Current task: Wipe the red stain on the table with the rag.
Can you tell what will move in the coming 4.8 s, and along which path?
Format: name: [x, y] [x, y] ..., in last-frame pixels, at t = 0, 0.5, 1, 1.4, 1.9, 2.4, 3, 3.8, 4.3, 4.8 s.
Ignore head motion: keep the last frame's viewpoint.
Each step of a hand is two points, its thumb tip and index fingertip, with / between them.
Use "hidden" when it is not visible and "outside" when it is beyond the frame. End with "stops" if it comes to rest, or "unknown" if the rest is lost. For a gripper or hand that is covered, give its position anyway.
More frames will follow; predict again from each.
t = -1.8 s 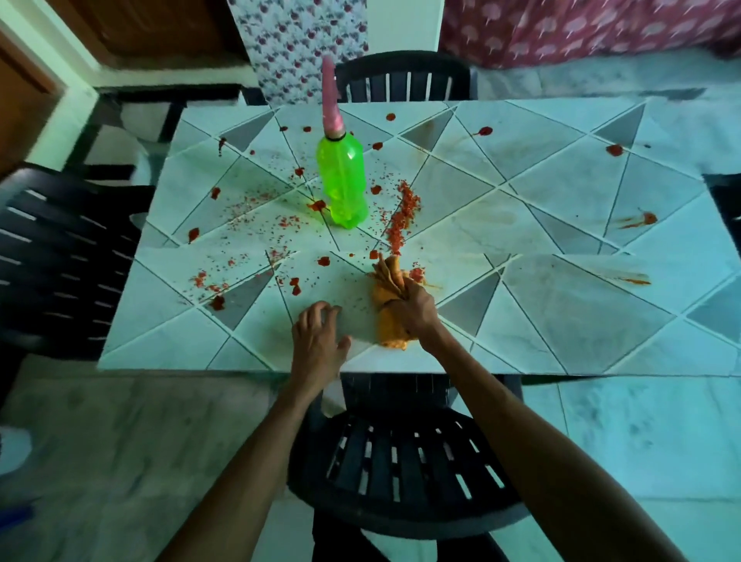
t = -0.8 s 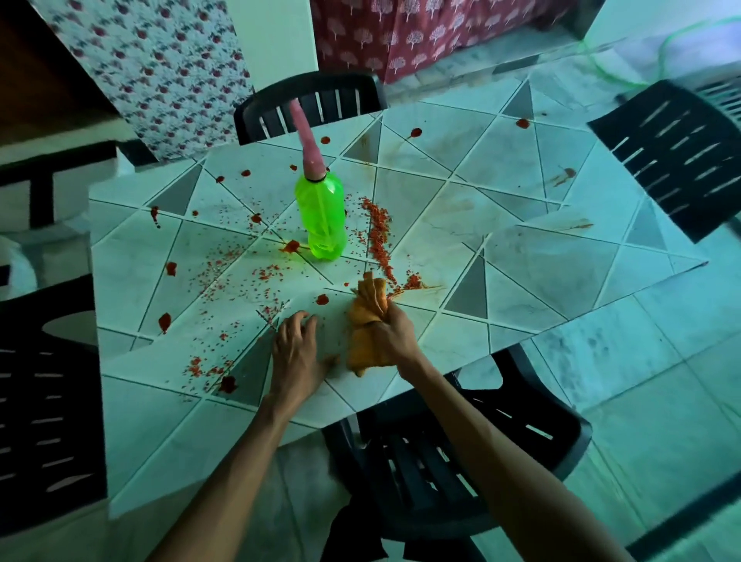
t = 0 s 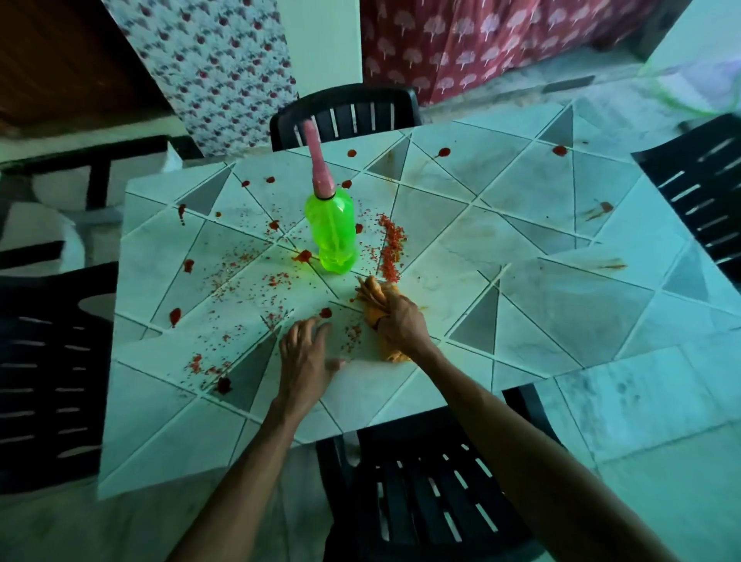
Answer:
orange rag: [382, 315] [386, 314] [385, 291] [414, 300] [572, 344] [620, 357] [529, 343] [365, 258] [372, 247] [388, 212]
green spray bottle with pink nozzle: [331, 220] [331, 220] [336, 220] [361, 213] [533, 253] [590, 253] [587, 259] stops
left hand: [347, 365]/[326, 328] [318, 311]/[324, 302] [352, 226]/[321, 183] [378, 219]/[356, 179] [561, 270]/[549, 227] [629, 267]/[611, 226] [445, 279]/[449, 270] [307, 288]/[290, 242] [301, 288]/[279, 240] [302, 287]/[280, 238]
right hand: [379, 314]/[381, 295] [379, 301]/[384, 300] [393, 277]/[389, 276] [428, 285]/[423, 285] [591, 337]/[581, 335] [643, 349]/[630, 345] [534, 330]/[530, 328] [361, 269]/[376, 250] [373, 241]/[379, 236] [384, 211]/[395, 212]

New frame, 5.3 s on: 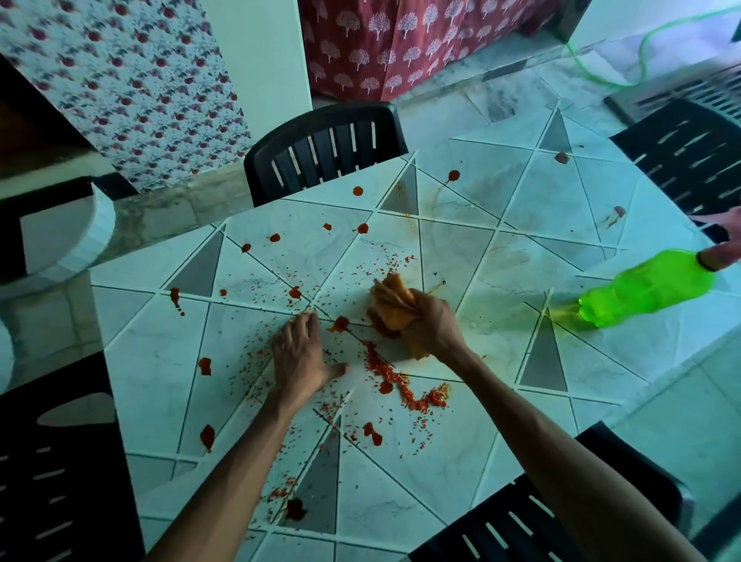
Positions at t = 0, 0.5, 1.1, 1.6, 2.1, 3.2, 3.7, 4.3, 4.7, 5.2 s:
orange rag: [397, 309] [448, 241] [355, 314] [416, 205] [345, 241] [271, 257] [300, 325] [255, 216] [227, 259] [247, 307]
left hand: [354, 365]/[310, 311] [351, 363]/[309, 308] [351, 364]/[309, 318] [306, 322]/[294, 299] [297, 327]/[287, 304] [264, 335]/[249, 316] [275, 351]/[240, 317] [261, 337]/[243, 315] [212, 333]/[220, 323] [176, 357]/[169, 341]
right hand: [404, 312]/[400, 305] [442, 234]/[450, 234] [367, 318]/[362, 311] [406, 198]/[419, 200] [347, 247]/[353, 236] [280, 264]/[279, 255] [324, 322]/[301, 314] [252, 213]/[260, 205] [236, 263]/[236, 258] [252, 306]/[247, 300]

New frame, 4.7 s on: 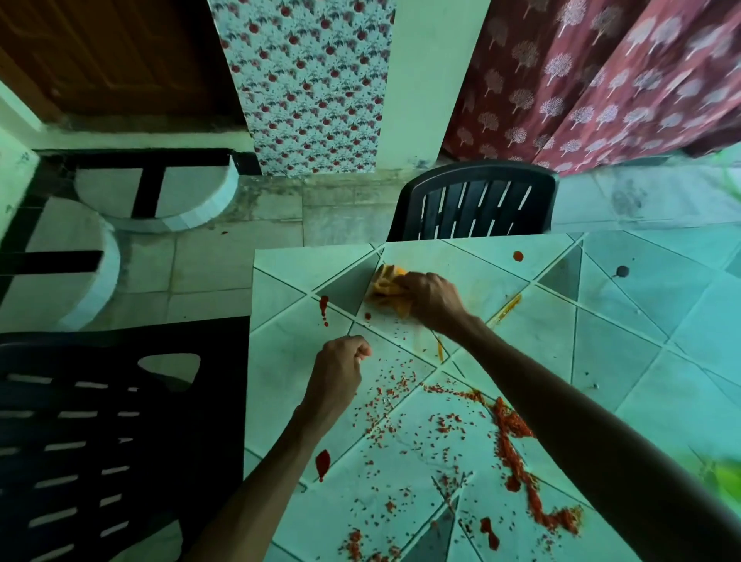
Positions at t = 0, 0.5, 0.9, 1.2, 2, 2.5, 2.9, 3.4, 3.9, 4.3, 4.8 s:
orange rag: [391, 289] [407, 348] [347, 348] [379, 418] [372, 407] [286, 372] [303, 458] [345, 409] [418, 469] [369, 322] [353, 392]
left hand: [357, 358]/[367, 350] [324, 372]/[320, 353] [308, 415]/[286, 371] [307, 415]/[291, 379] [278, 425]/[274, 404] [260, 472]/[249, 434] [259, 526]/[225, 468] [279, 495]/[267, 452] [312, 431]/[295, 386] [314, 423]/[302, 368] [313, 427]/[300, 369]
right hand: [400, 296]/[399, 290] [413, 349]/[408, 341] [369, 359]/[354, 345] [400, 417]/[373, 406] [394, 407]/[376, 392] [299, 380]/[288, 369] [326, 482]/[293, 478] [359, 403]/[342, 391] [438, 464]/[408, 462] [383, 309]/[369, 305] [356, 380]/[357, 386]

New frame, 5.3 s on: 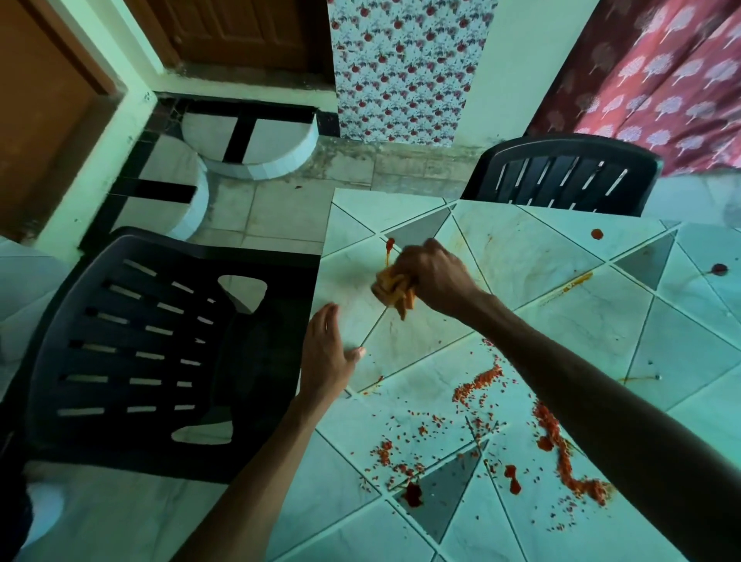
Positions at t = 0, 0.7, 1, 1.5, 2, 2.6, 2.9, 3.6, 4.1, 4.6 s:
orange rag: [396, 289] [463, 394] [488, 298] [460, 401] [518, 375] [466, 377] [470, 428] [459, 330] [497, 394] [507, 351]
left hand: [364, 350]/[334, 307] [390, 339]/[390, 308] [420, 355]/[418, 313] [416, 362]/[418, 318] [432, 357]/[445, 316] [424, 364]/[444, 322] [434, 368]/[444, 320] [432, 368]/[435, 317] stops
right hand: [400, 274]/[398, 274] [482, 383]/[461, 389] [501, 295]/[495, 287] [464, 417]/[455, 406] [544, 390]/[534, 366] [469, 387]/[464, 374] [478, 433]/[468, 420] [461, 345]/[468, 327] [506, 389]/[500, 380] [520, 359]/[529, 344]

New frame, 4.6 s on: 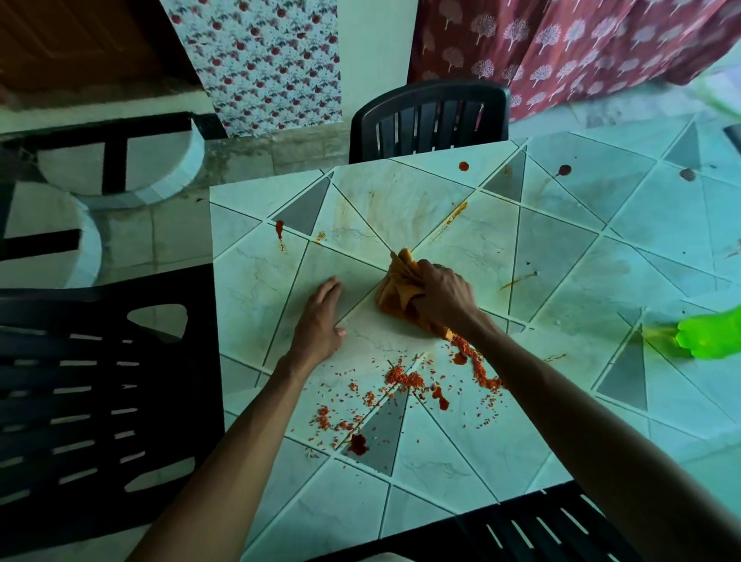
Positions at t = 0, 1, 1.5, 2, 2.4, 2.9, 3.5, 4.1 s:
orange rag: [406, 291] [397, 283] [384, 304] [315, 363] [337, 366] [296, 420] [285, 436] [362, 401]
left hand: [344, 332]/[337, 281] [341, 330]/[335, 280] [307, 325]/[303, 294] [269, 338]/[278, 313] [266, 346]/[270, 322] [248, 384]/[247, 358] [232, 436]/[239, 403] [291, 386]/[290, 360]
right hand: [418, 294]/[423, 278] [410, 272]/[392, 258] [395, 294]/[379, 279] [321, 358]/[310, 347] [349, 357]/[331, 342] [306, 409]/[288, 409] [292, 413]/[280, 421] [397, 386]/[359, 380]

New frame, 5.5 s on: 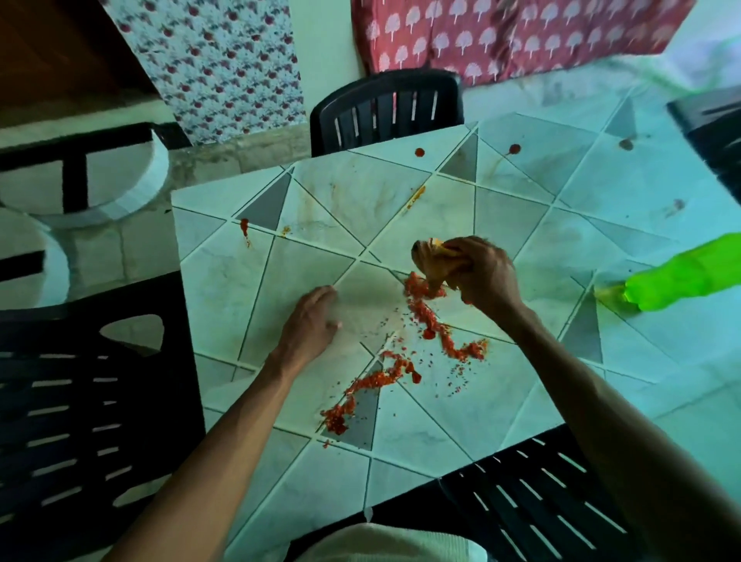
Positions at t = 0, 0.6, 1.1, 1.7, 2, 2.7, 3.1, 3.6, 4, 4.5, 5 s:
orange rag: [437, 261] [408, 277] [347, 375] [518, 320] [527, 324] [375, 369] [483, 370] [406, 385] [340, 388] [297, 432] [368, 422]
left hand: [334, 323]/[332, 291] [314, 317]/[333, 292] [310, 315]/[330, 288] [371, 345]/[370, 311] [371, 342]/[368, 308] [348, 344]/[363, 311] [359, 348]/[362, 311] [311, 357]/[316, 333] [276, 388]/[279, 360] [247, 444]/[257, 401] [258, 453]/[252, 423]
right hand: [458, 273]/[445, 248] [416, 281]/[407, 257] [357, 389]/[346, 363] [514, 320]/[516, 301] [521, 328]/[527, 309] [384, 386]/[379, 354] [478, 367]/[483, 353] [408, 390]/[412, 356] [345, 391]/[335, 357] [302, 438]/[287, 404] [367, 414]/[353, 409]

